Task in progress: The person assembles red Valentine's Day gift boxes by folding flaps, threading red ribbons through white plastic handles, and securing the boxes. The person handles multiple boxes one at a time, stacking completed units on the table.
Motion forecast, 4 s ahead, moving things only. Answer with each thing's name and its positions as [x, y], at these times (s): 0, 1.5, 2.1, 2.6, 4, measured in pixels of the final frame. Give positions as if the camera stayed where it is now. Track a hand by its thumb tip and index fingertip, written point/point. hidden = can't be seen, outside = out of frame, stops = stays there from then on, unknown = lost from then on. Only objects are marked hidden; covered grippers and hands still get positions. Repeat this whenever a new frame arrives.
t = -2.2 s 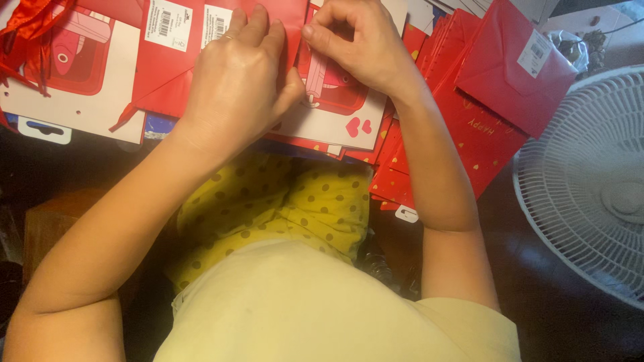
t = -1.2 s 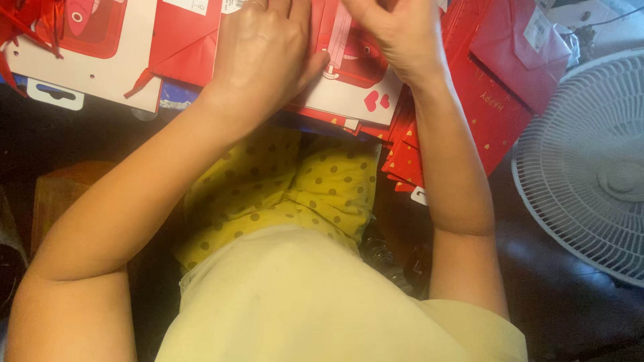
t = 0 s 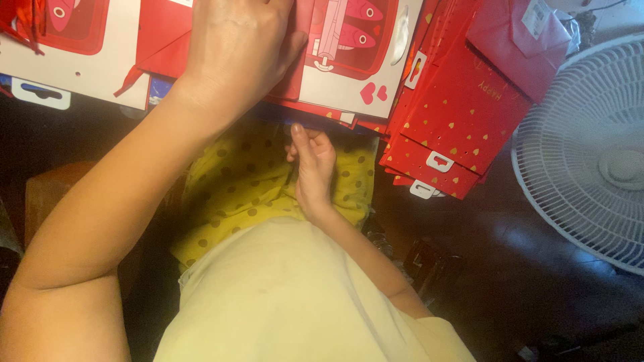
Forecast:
pink and red gift bag with fish print: [308, 38] [267, 27] [265, 34] stops
white ribbon handle: [399, 38] [349, 34] [348, 21] [332, 16] [322, 25]
left hand: [292, 33]/[273, 15] [338, 67]/[324, 62] [334, 48]/[332, 18] [333, 74]/[330, 63] [324, 64]/[319, 57]
right hand: [293, 117]/[294, 127] [344, 87]/[364, 55] [350, 85]/[370, 52] [352, 84]/[376, 57] [344, 79]/[350, 72]

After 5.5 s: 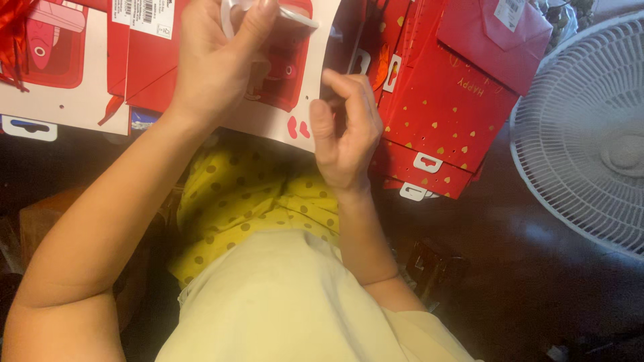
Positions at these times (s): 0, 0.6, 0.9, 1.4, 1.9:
white ribbon handle: [236, 8] [255, 16] [254, 18] [247, 16] [246, 18]
left hand: [272, 2]/[277, 5] [297, 31]/[288, 30] [303, 28]/[306, 20] [294, 21]/[296, 25] [297, 23]/[300, 25]
right hand: [320, 95]/[328, 75] [328, 49]/[336, 18] [323, 34]/[327, 20] [318, 29]/[322, 22] [322, 23]/[328, 20]

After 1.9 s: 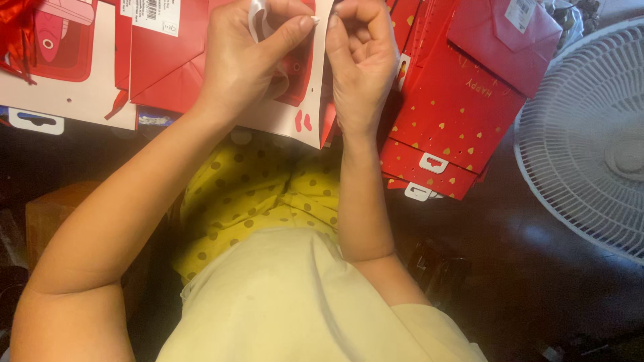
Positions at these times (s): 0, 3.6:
pink and red gift bag with fish print: [235, 55] [280, 19]
left hand: [306, 21]/[310, 22] [261, 4]/outside
right hand: [331, 21]/[338, 18] [336, 95]/[314, 76]

